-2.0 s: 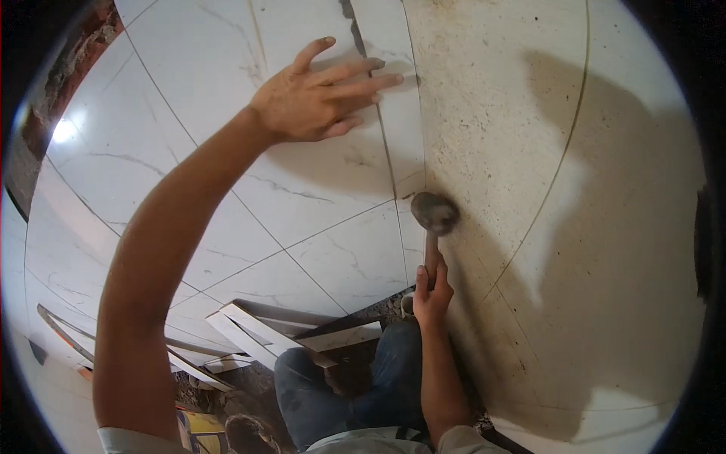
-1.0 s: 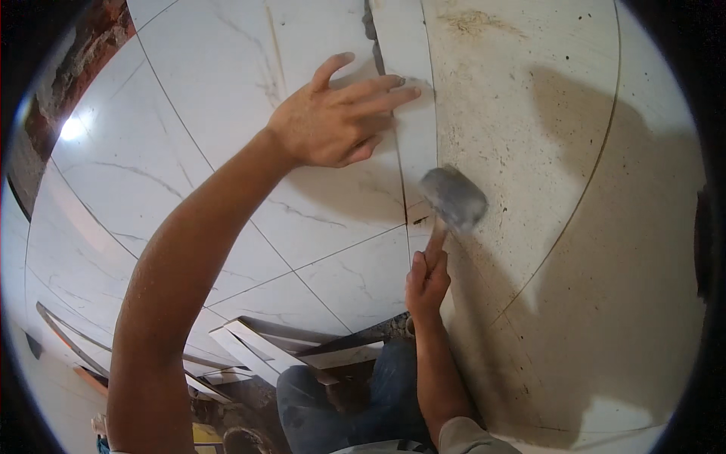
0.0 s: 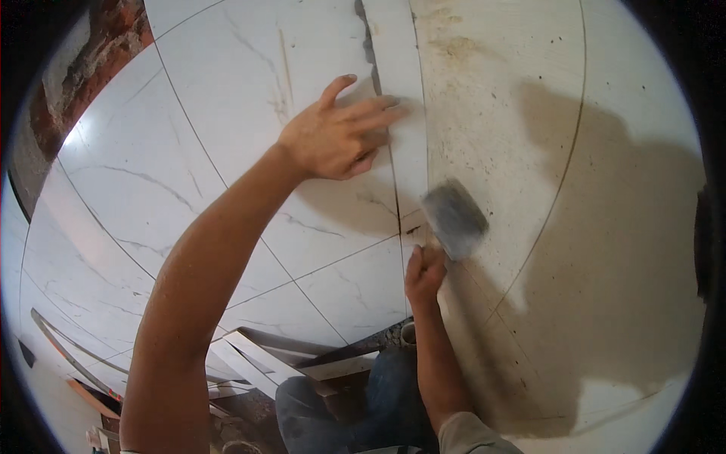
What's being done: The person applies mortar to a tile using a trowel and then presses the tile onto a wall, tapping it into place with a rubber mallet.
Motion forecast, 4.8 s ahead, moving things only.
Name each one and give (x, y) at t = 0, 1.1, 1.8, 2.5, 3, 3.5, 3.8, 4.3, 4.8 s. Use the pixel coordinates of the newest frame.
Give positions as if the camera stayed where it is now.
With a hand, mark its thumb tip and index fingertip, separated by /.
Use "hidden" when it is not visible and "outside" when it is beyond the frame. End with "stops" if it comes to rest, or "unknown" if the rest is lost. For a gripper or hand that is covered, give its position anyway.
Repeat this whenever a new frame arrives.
rubber mallet with wooden handle: (451, 225) (561, 165) (466, 94) (477, 49) (503, 38) (428, 22) (419, 26) (486, 37) (462, 11)
left hand: (370, 157)/(382, 145) (355, 107)/(365, 73) (357, 91)/(364, 55) stops
right hand: (412, 249)/(421, 248) (475, 240)/(487, 214) (415, 157)/(424, 155) (418, 116)/(435, 117) (408, 104)/(432, 110) (400, 101)/(425, 103) (407, 108)/(430, 111) (409, 95)/(439, 97) (407, 90)/(433, 96)

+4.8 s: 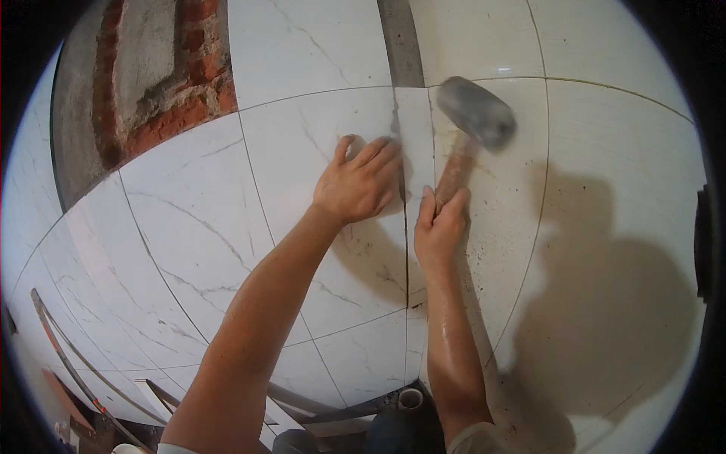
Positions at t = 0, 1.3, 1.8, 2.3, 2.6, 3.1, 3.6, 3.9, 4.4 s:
rubber mallet with wooden handle: (473, 123) (485, 191) (427, 333) (428, 324) (427, 333) (426, 324) (424, 319) (428, 310) (429, 312)
left hand: (388, 185)/(399, 153) (390, 182)/(404, 151) (395, 207)/(409, 189) (391, 200)/(409, 182) (385, 189)/(406, 169) (390, 194)/(404, 179) (384, 276)/(413, 252) (386, 274)/(411, 252) (390, 271)/(413, 250)
right hand: (428, 189)/(446, 193) (442, 257)/(456, 259) (421, 368)/(425, 372) (420, 354)/(424, 360) (418, 361)/(422, 369) (417, 352)/(420, 358) (418, 354)/(421, 366) (419, 341)/(420, 349) (418, 340)/(418, 351)

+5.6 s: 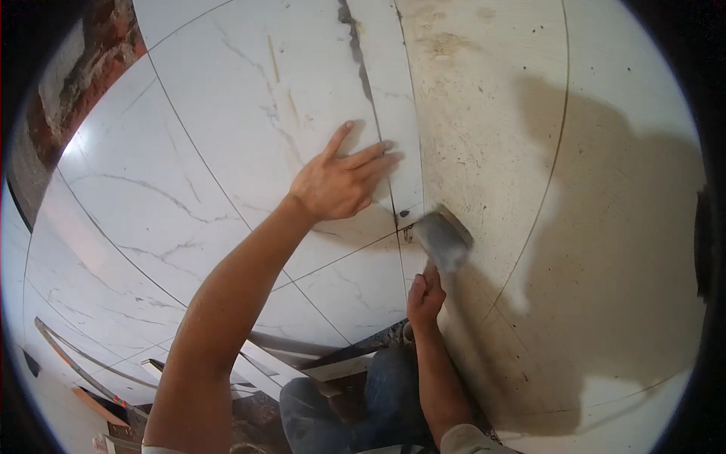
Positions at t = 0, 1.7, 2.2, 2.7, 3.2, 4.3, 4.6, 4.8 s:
rubber mallet with wooden handle: (441, 243) (427, 158) (424, 157) (434, 56) (460, 104) (418, 64) (426, 62) (467, 48)
left hand: (372, 191)/(397, 164) (357, 150)/(382, 114) (360, 155)/(383, 118) (361, 154)/(380, 112) (358, 148)/(380, 113) (399, 250)/(422, 230) stops
right hand: (414, 273)/(416, 280) (425, 224)/(436, 208) (417, 219)/(427, 207) (410, 132)/(437, 94) (419, 175)/(438, 143) (416, 140)/(428, 102) (416, 140)/(434, 103) (430, 131)/(461, 94)

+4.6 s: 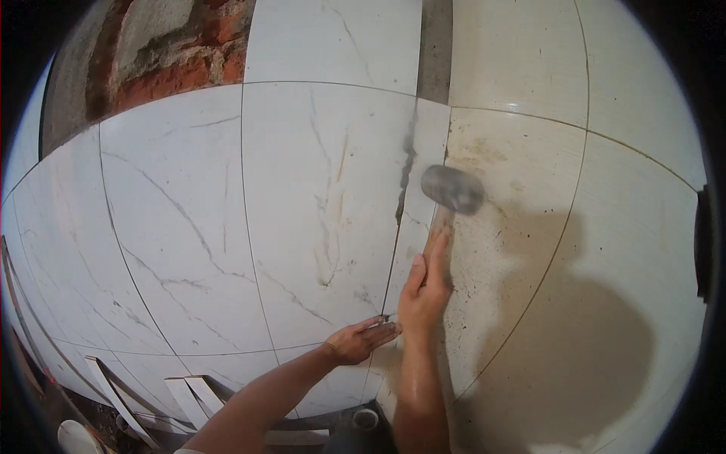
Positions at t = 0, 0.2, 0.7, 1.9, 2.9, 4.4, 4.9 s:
rubber mallet with wooden handle: (450, 197) (488, 199) (475, 203) (473, 196) (476, 233) (428, 269) (438, 280)
right hand: (423, 261)/(446, 233) (440, 260)/(471, 235) (431, 262)/(460, 236) (432, 262)/(461, 236) (429, 292)/(457, 267) (411, 325)/(433, 298) (418, 334)/(441, 309)

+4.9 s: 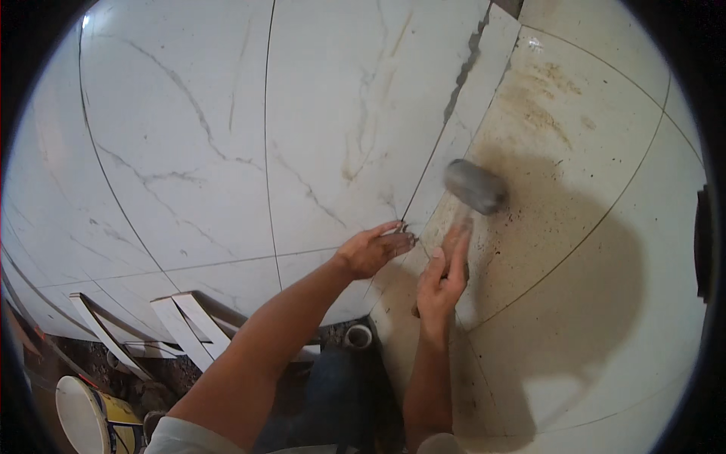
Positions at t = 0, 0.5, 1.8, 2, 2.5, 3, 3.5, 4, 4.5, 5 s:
rubber mallet with wooden handle: (472, 194) (478, 206) (436, 222) (440, 222) (490, 218) (435, 230) (444, 219) (531, 114) (555, 88) (560, 76)
right hand: (441, 249)/(469, 226) (443, 262)/(470, 238) (423, 281)/(443, 257) (422, 271)/(438, 249) (450, 276)/(473, 252) (418, 281)/(433, 258) (425, 279)/(443, 253) (494, 180)/(515, 153) (509, 145)/(543, 122) (509, 128)/(540, 105)

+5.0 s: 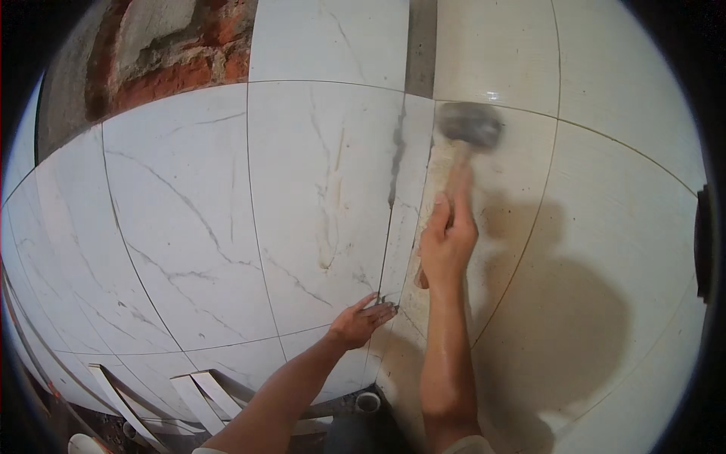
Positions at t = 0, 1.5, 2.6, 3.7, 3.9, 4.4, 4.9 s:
rubber mallet with wooden handle: (468, 134) (452, 160) (410, 361) (432, 379) (433, 381) (431, 389) (428, 398)
left hand: (370, 324)/(393, 309) (372, 323)/(392, 307) (392, 141)/(395, 113) (355, 272)/(374, 256) (355, 309)/(370, 297) (364, 324)/(375, 318) (379, 321)/(387, 314)
right hand: (437, 197)/(459, 167) (426, 220)/(451, 190) (404, 418)/(414, 389) (416, 431)/(431, 404) (417, 434)/(434, 407) (414, 441)/(430, 416) (413, 450)/(429, 425)

